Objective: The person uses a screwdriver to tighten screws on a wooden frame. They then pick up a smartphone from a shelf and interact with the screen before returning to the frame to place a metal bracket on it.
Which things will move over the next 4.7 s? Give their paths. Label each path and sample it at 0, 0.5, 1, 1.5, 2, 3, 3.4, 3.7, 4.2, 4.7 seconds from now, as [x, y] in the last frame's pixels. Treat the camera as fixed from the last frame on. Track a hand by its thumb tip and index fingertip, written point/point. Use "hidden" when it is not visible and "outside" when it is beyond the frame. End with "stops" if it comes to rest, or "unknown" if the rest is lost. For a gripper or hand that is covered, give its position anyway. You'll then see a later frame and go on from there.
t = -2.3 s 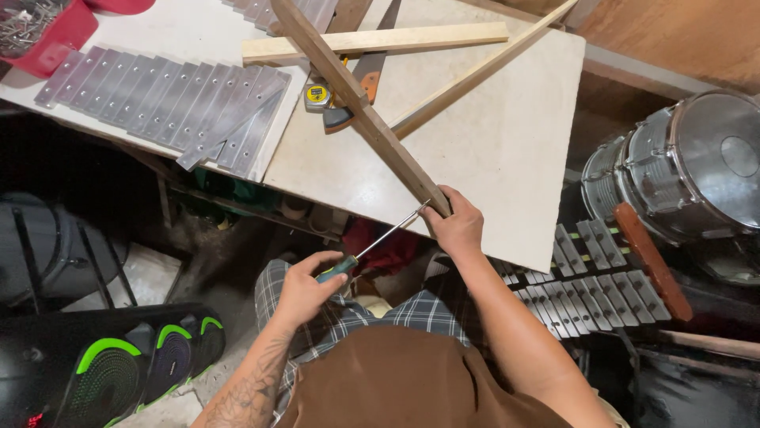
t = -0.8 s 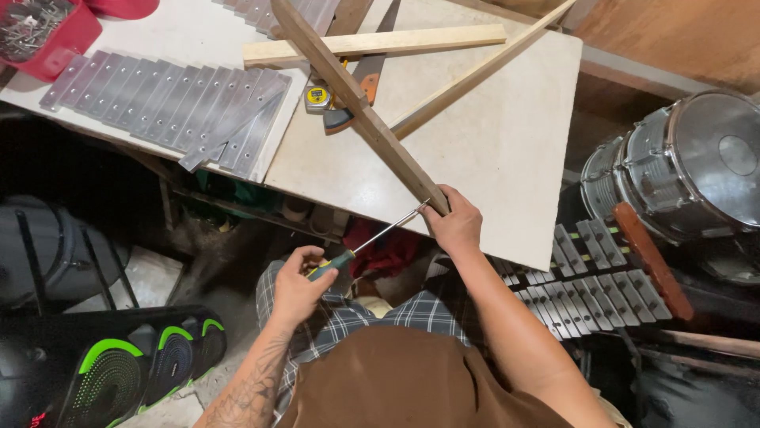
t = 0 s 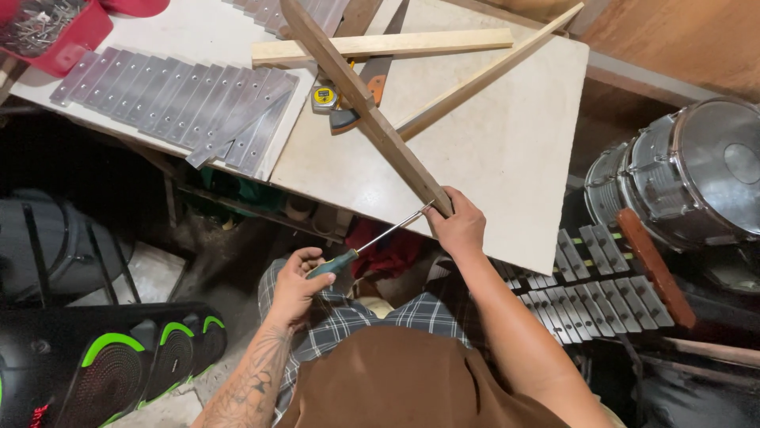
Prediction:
left hand: [333, 277]/[317, 252] [327, 268]/[317, 253] [321, 259]/[330, 257] [332, 266]/[334, 260] [334, 275]/[327, 265] [343, 284]/[336, 265] [329, 260]/[353, 267] [337, 268]/[341, 259] [323, 261]/[334, 254] [336, 274]/[327, 250]

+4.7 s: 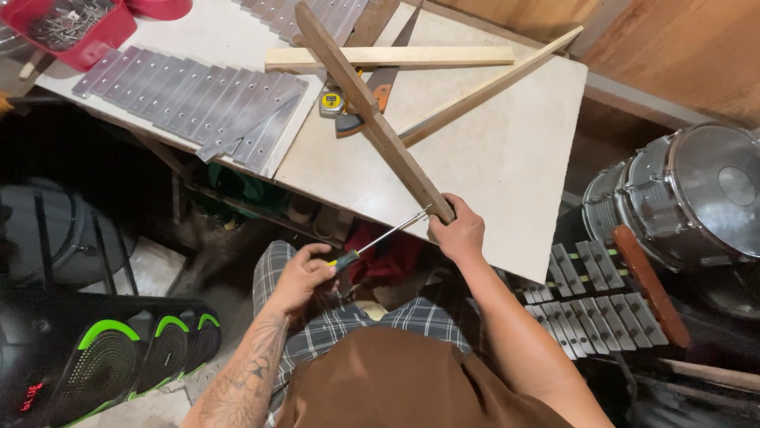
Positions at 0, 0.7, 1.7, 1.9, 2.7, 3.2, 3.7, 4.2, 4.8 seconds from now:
left hand: [335, 271]/[327, 249] [327, 260]/[333, 276] [342, 274]/[329, 261] [318, 253]/[341, 282] [328, 263]/[334, 273] [325, 253]/[342, 271] [342, 277]/[326, 258] [327, 257]/[342, 293] [335, 266]/[331, 264]

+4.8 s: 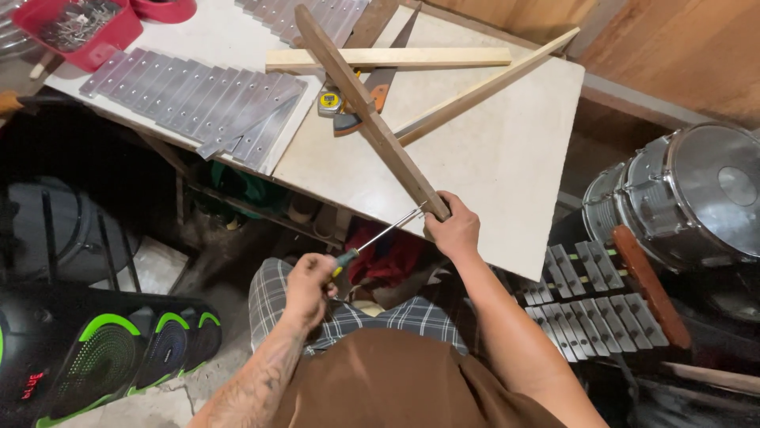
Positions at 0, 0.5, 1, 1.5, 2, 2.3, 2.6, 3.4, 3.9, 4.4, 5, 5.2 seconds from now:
left hand: [332, 263]/[328, 261] [329, 258]/[343, 276] [345, 270]/[331, 252] [337, 272]/[331, 243] [319, 253]/[338, 257] [331, 265]/[331, 248] [336, 269]/[330, 256] [343, 279]/[326, 258] [337, 264]/[330, 263] [318, 246]/[334, 270] [342, 271]/[327, 253] [318, 251]/[326, 254]

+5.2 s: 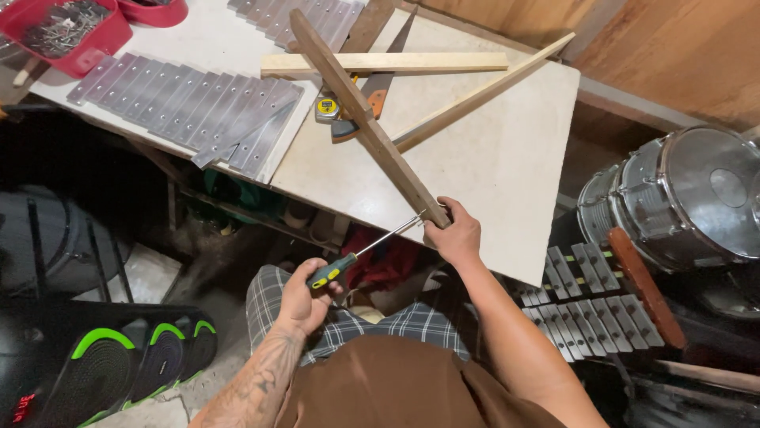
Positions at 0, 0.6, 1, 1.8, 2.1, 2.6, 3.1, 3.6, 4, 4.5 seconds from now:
left hand: [317, 261]/[325, 264] [336, 273]/[331, 269] [322, 258]/[336, 268] [322, 263]/[334, 271] [331, 267]/[342, 300] [344, 276]/[328, 260] [328, 268]/[342, 299] [341, 280]/[327, 261] [329, 261]/[339, 286] [331, 266]/[332, 270]

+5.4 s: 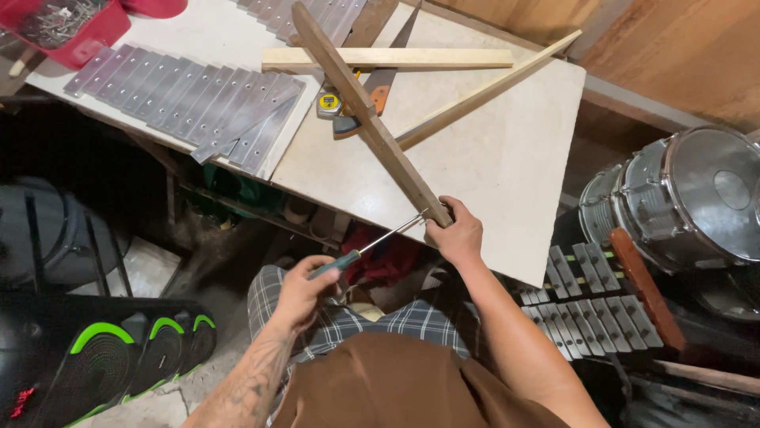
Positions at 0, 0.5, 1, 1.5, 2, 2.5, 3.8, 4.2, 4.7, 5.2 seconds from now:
left hand: [340, 274]/[335, 261] [338, 273]/[330, 269] [331, 264]/[345, 287] [344, 279]/[334, 258] [328, 264]/[344, 273] [341, 278]/[333, 260] [341, 271]/[330, 261] [335, 266]/[347, 297] [344, 276]/[331, 265] [332, 265]/[347, 290]

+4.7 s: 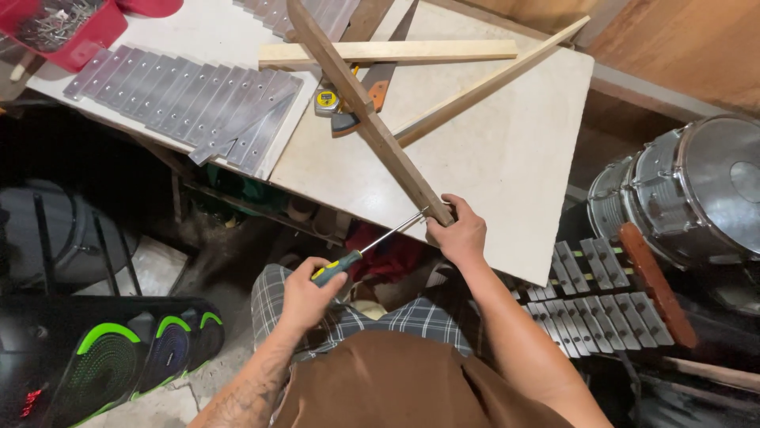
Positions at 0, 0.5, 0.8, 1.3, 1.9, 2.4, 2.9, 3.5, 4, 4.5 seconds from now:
green and yellow screwdriver: [357, 254] [360, 262] [356, 254] [357, 257] [356, 251] [341, 247] [335, 252] [340, 252] [328, 253] [314, 209]
wooden frame: [373, 125] [372, 125] [372, 125] [372, 126] [376, 127] [382, 132] [387, 138] [387, 141] [388, 140] [385, 129]
left hand: [343, 277]/[331, 265] [331, 266]/[347, 291] [327, 257]/[339, 282] [341, 281]/[333, 264] [319, 256]/[327, 256] [306, 244]/[306, 261] [300, 251]/[299, 266] [308, 257]/[306, 262] [293, 257]/[293, 259] [321, 247]/[315, 239]
right hand: [431, 220]/[446, 198] [430, 220]/[445, 198] [430, 220]/[445, 197] [431, 220]/[445, 198] [434, 225]/[450, 200] [429, 237]/[442, 215] [423, 240]/[437, 221] [424, 240]/[434, 218] [426, 239]/[437, 221] [430, 233]/[441, 207]

